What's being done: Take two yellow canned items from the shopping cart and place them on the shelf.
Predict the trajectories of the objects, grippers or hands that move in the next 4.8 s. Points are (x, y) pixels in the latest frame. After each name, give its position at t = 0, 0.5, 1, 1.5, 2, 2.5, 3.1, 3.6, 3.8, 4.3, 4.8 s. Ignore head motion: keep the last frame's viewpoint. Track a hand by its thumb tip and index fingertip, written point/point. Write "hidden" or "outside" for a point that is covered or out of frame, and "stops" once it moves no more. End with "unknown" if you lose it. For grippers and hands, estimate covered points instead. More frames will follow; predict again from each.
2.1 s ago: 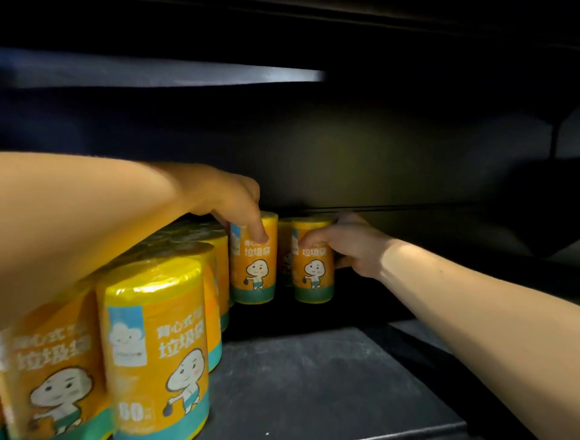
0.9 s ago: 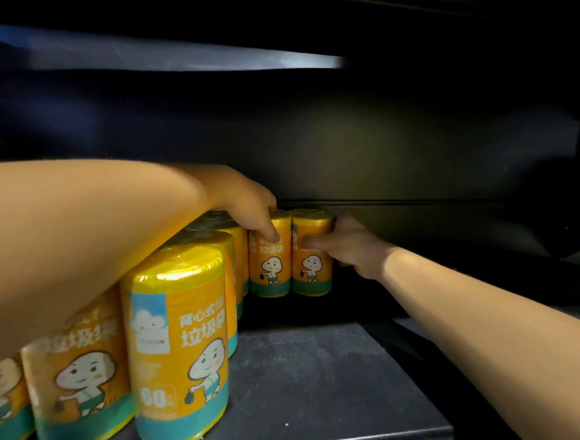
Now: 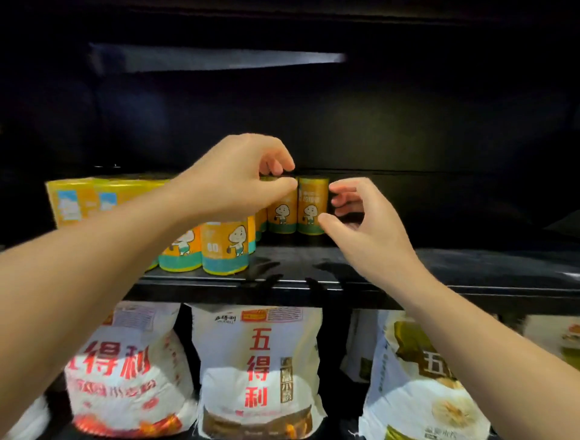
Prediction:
left hand: (299, 178)/(301, 165) (129, 356)/(136, 330) outside outside outside outside outside outside outside unknown
right hand: (320, 213)/(329, 186) (163, 367)/(167, 336) outside outside outside outside outside outside outside outside outside

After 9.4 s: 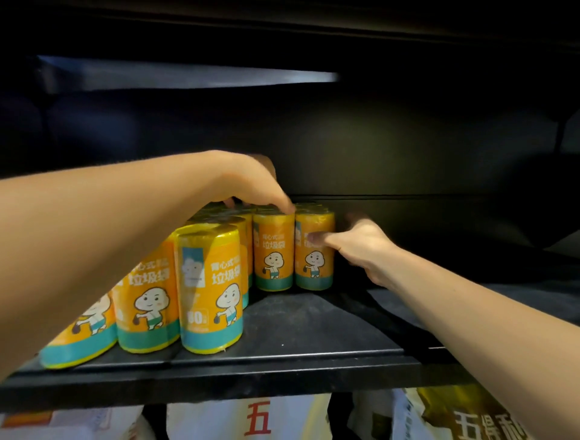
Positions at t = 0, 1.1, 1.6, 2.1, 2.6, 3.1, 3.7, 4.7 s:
left hand: (295, 209)/(276, 192) outside unknown
right hand: (308, 232)/(333, 217) outside unknown

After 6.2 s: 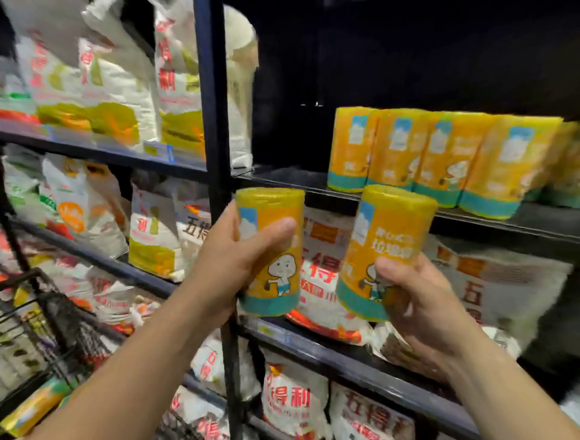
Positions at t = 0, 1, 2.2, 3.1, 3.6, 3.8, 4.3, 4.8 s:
yellow roll with teal band: (269, 251) outside (553, 166) outside outside outside hidden hidden
yellow roll with teal band: (385, 252) outside outside outside outside outside hidden hidden
left hand: (288, 230)/(278, 211) outside outside/(556, 117) outside outside outside (334, 319)/(335, 306) (102, 405)/(100, 398)
right hand: (394, 287)/(366, 242) outside outside outside outside outside (373, 318)/(382, 304) (163, 368)/(155, 357)

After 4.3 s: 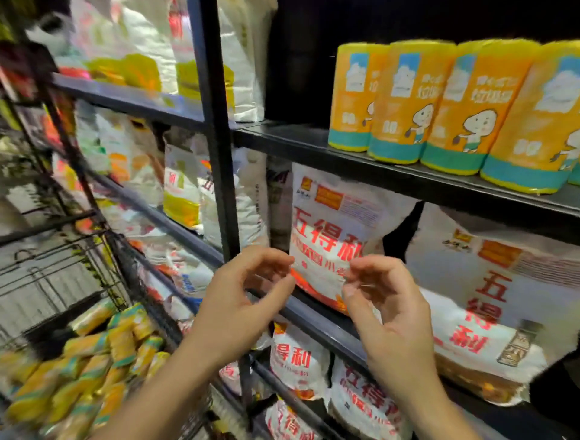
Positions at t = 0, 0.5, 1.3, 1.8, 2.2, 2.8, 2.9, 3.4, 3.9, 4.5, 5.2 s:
yellow roll with teal band: hidden (37, 393) (37, 393) (37, 393) (41, 389) (66, 382) (69, 381) (70, 367) (62, 342) (85, 283) (281, 243)
yellow roll with teal band: hidden (122, 343) (122, 343) (122, 343) (124, 342) (124, 343) (122, 342) (117, 332) (114, 312) (143, 273) (377, 269)
left hand: (294, 279)/(298, 266) (107, 319)/(106, 313) (47, 374)/(38, 374) (49, 375)/(33, 378) (40, 386)/(18, 387) (71, 380)/(46, 379) (74, 379)/(49, 379) (65, 349)/(63, 362) (64, 332)/(51, 326) (79, 276)/(74, 256) (295, 220)/(289, 205)
right hand: (337, 285)/(347, 272) (156, 299)/(147, 288) (96, 346)/(102, 337) (108, 347)/(115, 340) (112, 351)/(133, 346) (112, 346)/(128, 343) (111, 347)/(124, 343) (108, 338)/(116, 330) (102, 318)/(111, 301) (129, 276)/(139, 262) (356, 279)/(372, 237)

